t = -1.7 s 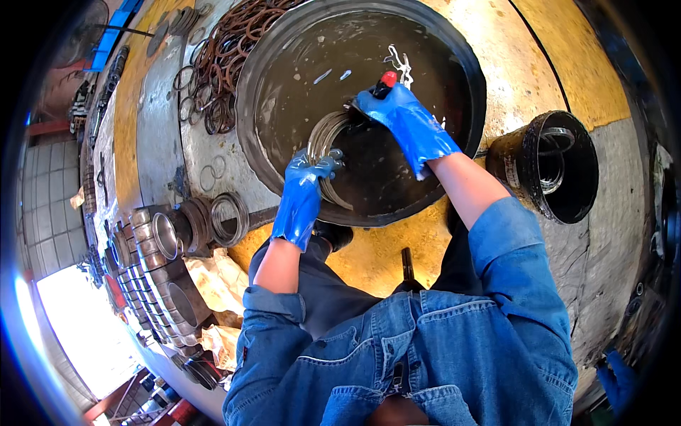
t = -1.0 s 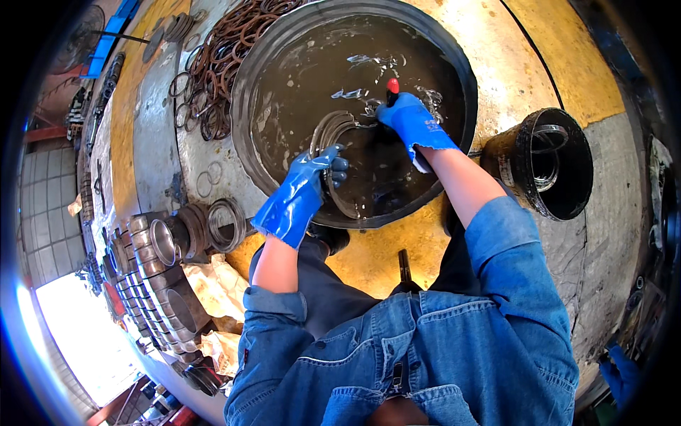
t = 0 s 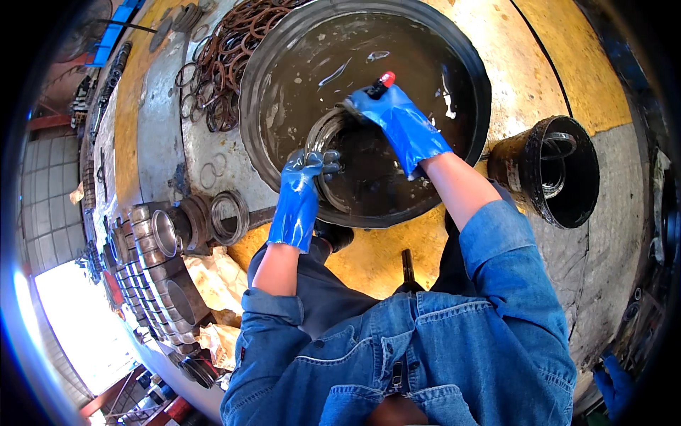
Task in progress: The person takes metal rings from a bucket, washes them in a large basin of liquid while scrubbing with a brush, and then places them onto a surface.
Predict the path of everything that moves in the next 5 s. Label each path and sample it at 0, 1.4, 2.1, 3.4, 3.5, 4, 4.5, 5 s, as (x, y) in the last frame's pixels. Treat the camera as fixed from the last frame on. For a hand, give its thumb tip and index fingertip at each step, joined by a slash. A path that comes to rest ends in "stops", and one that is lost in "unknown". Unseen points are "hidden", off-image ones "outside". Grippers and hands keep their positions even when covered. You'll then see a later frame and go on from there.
bunch of thin metal rings: (321, 143) (320, 142) (317, 150) (321, 159) (318, 153) (322, 151) (341, 133) (322, 142)
black brush with red-tipped handle: (370, 95) (390, 86) (338, 111) (338, 130) (344, 113) (343, 114) (404, 90) (369, 94)
left hand: (322, 157)/(324, 149) (318, 149)/(330, 145) (319, 156)/(324, 150) (328, 161)/(329, 151) (328, 163)/(329, 152) (327, 155)/(329, 147) (345, 141)/(354, 140) (323, 150)/(329, 145)
right hand: (354, 98)/(361, 105) (373, 90)/(377, 99) (328, 120)/(331, 118) (326, 137)/(327, 131) (331, 120)/(334, 118) (331, 125)/(338, 124) (393, 88)/(401, 93) (356, 101)/(361, 104)

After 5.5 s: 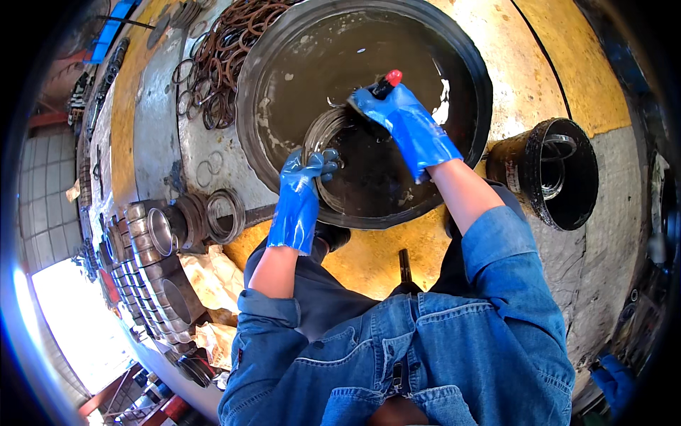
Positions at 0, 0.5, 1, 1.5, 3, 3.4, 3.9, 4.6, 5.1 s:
bunch of thin metal rings: (318, 143) (325, 140) (346, 118) (314, 148) (310, 153) (317, 143) (327, 137) (327, 133) (318, 140)
black brush with red-tipped handle: (373, 94) (392, 94) (429, 83) (345, 112) (340, 115) (368, 94) (395, 96) (393, 84) (370, 94)
left hand: (320, 154)/(322, 146) (328, 151)/(331, 146) (347, 143)/(355, 137) (319, 155)/(320, 146) (316, 155)/(322, 150) (325, 152)/(329, 148) (335, 151)/(339, 146) (331, 138)/(337, 136) (321, 153)/(323, 145)
right hand: (353, 97)/(357, 102) (377, 100)/(383, 102) (409, 75)/(411, 89) (335, 122)/(339, 122) (327, 121)/(329, 119) (353, 96)/(356, 103) (383, 100)/(388, 98) (379, 85)/(376, 87) (346, 104)/(351, 106)

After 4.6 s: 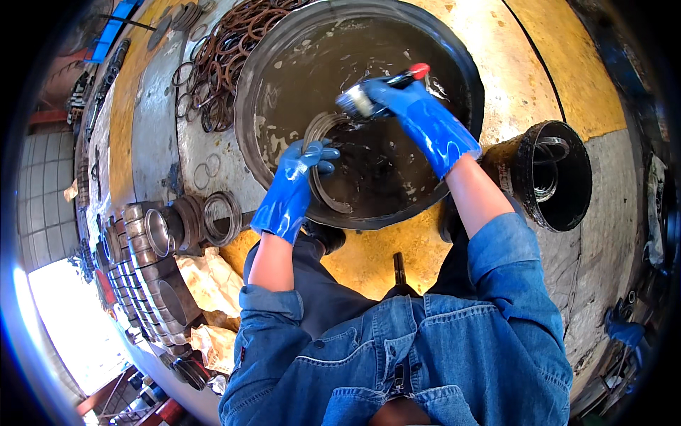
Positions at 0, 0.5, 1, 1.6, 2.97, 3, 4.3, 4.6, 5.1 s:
bunch of thin metal rings: (317, 138) (309, 146) (314, 143) (317, 134) (329, 124) (325, 124) (311, 144) (331, 125) (301, 157)
black brush with red-tipped handle: (381, 89) (359, 100) (383, 101) (397, 82) (409, 84) (410, 82) (380, 103) (413, 78) (334, 118)
left hand: (321, 143)/(327, 141) (312, 158)/(314, 151) (320, 154)/(325, 151) (322, 147)/(330, 144) (337, 147)/(343, 142) (337, 149)/(343, 142) (320, 156)/(324, 150) (344, 145)/(351, 143) (311, 158)/(316, 150)
right hand: (367, 91)/(365, 93) (335, 110)/(341, 112) (370, 107)/(375, 108) (380, 84)/(380, 88) (396, 83)/(400, 92) (399, 82)/(402, 91) (367, 105)/(375, 110) (401, 82)/(401, 89) (323, 123)/(323, 121)

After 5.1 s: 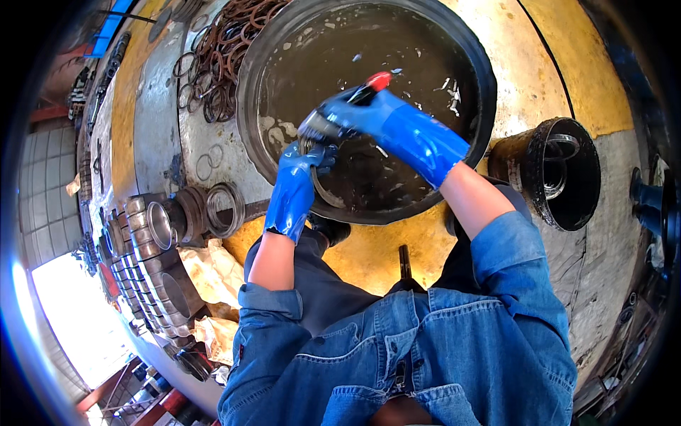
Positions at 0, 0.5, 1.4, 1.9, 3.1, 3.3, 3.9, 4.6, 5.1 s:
bunch of thin metal rings: (310, 146) (306, 148) (344, 115) (315, 135) (343, 115) (316, 137) (313, 144) (349, 102) (311, 142)
black brush with red-tipped handle: (346, 106) (341, 106) (442, 71) (366, 90) (423, 68) (359, 94) (346, 108) (443, 72) (345, 111)
left hand: (320, 147)/(326, 139) (322, 149)/(323, 140) (350, 133)/(356, 129) (323, 147)/(326, 138) (338, 123)/(351, 123) (325, 134)/(330, 130) (323, 143)/(324, 132) (360, 139)/(363, 131) (316, 144)/(321, 135)
right hand: (335, 111)/(334, 109) (326, 109)/(327, 111) (419, 63)/(420, 70) (351, 95)/(357, 101) (408, 62)/(403, 65) (348, 97)/(345, 97) (330, 111)/(334, 111) (423, 67)/(424, 75) (327, 117)/(329, 116)

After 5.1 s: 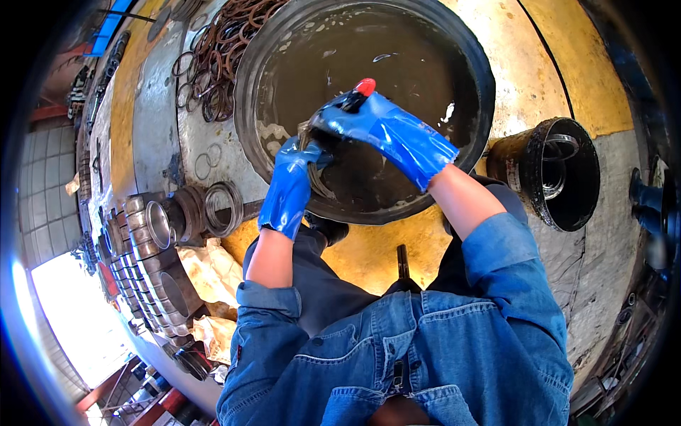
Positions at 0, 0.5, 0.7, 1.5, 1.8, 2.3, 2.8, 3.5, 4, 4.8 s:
bunch of thin metal rings: (310, 141) (317, 134) (322, 127) (304, 142) (319, 126) (326, 126) (345, 98) (317, 124) (321, 124) (316, 122)
black brush with red-tipped handle: (344, 110) (359, 98) (397, 89) (343, 102) (392, 88) (398, 87) (446, 70) (385, 84) (396, 90) (378, 82)
left hand: (315, 142)/(320, 134) (324, 143)/(324, 132) (331, 138)/(334, 133) (315, 141)/(319, 137) (326, 138)/(330, 133) (334, 137)/(337, 131) (353, 132)/(353, 121) (321, 136)/(320, 127) (325, 135)/(325, 126) (320, 131)/(325, 125)
right hand: (326, 115)/(329, 115) (341, 107)/(343, 109) (381, 93)/(388, 98) (332, 109)/(333, 107) (373, 89)/(377, 95) (382, 92)/(388, 97) (427, 59)/(428, 69) (363, 85)/(368, 91) (382, 94)/(389, 100) (361, 78)/(360, 82)

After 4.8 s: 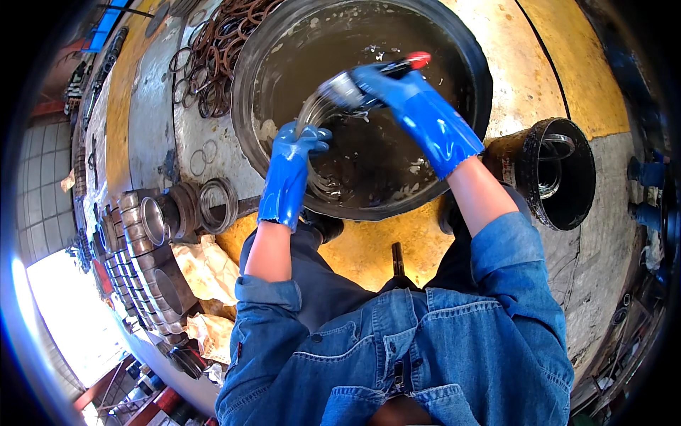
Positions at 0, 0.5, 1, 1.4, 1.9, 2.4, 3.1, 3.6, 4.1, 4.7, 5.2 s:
bunch of thin metal rings: (310, 119) (308, 122) (317, 119) (332, 92) (302, 135) (322, 122) (328, 96) (334, 106) (367, 129) (313, 132) (324, 126)
black brush with red-tipped handle: (372, 79) (377, 78) (392, 87) (433, 68) (335, 107) (381, 88) (367, 108) (375, 117) (400, 105) (365, 129) (380, 81)
left hand: (314, 128)/(319, 123) (312, 134)/(309, 125) (320, 134)/(321, 125) (346, 128)/(348, 116) (306, 136)/(311, 131) (321, 126)/(330, 126) (308, 116)/(328, 105) (333, 116)/(338, 113) (349, 137)/(364, 122) (307, 130)/(316, 124) (326, 137)/(326, 127)
right hand: (356, 75)/(354, 79) (356, 80)/(358, 88) (378, 88)/(387, 97) (419, 62)/(419, 70) (324, 105)/(326, 107) (374, 91)/(384, 92) (352, 115)/(356, 108) (364, 125)/(376, 126) (385, 116)/(394, 115) (356, 129)/(363, 126) (361, 84)/(366, 89)

